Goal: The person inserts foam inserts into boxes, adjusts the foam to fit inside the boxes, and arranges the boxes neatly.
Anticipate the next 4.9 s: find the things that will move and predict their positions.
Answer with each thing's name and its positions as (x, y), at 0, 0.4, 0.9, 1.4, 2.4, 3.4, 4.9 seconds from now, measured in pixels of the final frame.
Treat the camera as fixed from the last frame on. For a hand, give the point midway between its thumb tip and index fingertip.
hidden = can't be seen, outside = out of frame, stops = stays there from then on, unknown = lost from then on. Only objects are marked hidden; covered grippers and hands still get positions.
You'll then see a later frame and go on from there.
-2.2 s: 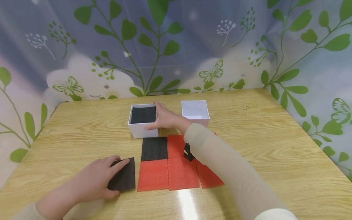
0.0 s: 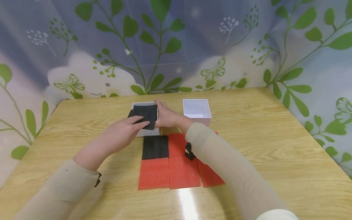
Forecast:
left hand: (146, 127) (148, 126) (148, 124) (149, 123) (150, 119) unknown

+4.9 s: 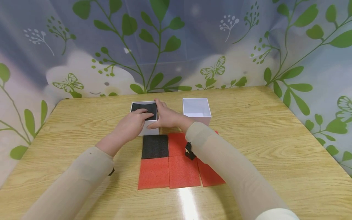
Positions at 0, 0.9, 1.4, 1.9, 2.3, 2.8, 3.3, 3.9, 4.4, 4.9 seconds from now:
black foam square: (144, 112) (144, 112) (144, 112) (145, 112) (145, 112) (146, 113) (146, 113) (151, 113) (152, 114) (149, 111)
left hand: (150, 117) (143, 119) (140, 120) (139, 111) (135, 109) (135, 109) (138, 108) (154, 107) (154, 109) (153, 115)

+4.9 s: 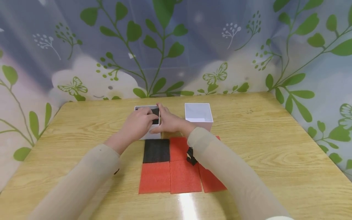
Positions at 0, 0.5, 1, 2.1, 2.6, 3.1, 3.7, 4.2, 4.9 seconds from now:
left hand: (156, 118) (157, 121) (157, 123) (143, 125) (136, 122) (139, 114) (157, 112) (155, 118) (135, 123)

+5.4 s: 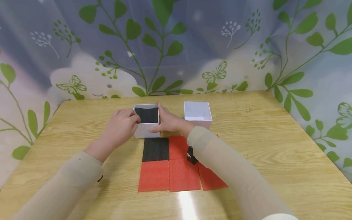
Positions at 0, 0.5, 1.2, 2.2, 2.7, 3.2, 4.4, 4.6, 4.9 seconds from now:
black foam square: (156, 149) (156, 149) (156, 149) (155, 143) (150, 142) (145, 129) (145, 117) stops
left hand: (140, 121) (155, 139) (152, 156) (147, 142) (141, 142) (134, 132) (139, 124) (140, 123) (143, 125)

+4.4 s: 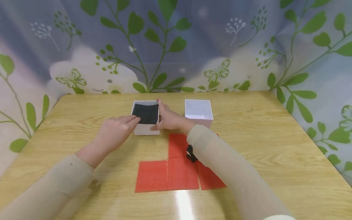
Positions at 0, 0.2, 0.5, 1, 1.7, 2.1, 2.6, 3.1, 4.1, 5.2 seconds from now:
left hand: (139, 120) (140, 120) (143, 122) (146, 123) (146, 121) (147, 120) (149, 125) (150, 123) stops

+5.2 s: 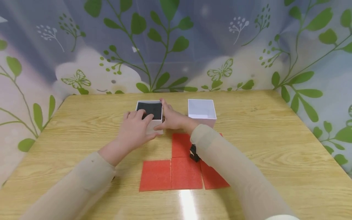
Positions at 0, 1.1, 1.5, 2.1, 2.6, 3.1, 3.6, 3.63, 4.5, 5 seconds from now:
left hand: (156, 124) (145, 119) (146, 109) (157, 108) (162, 109) (159, 120) (143, 119) (143, 119) (143, 114) (145, 108)

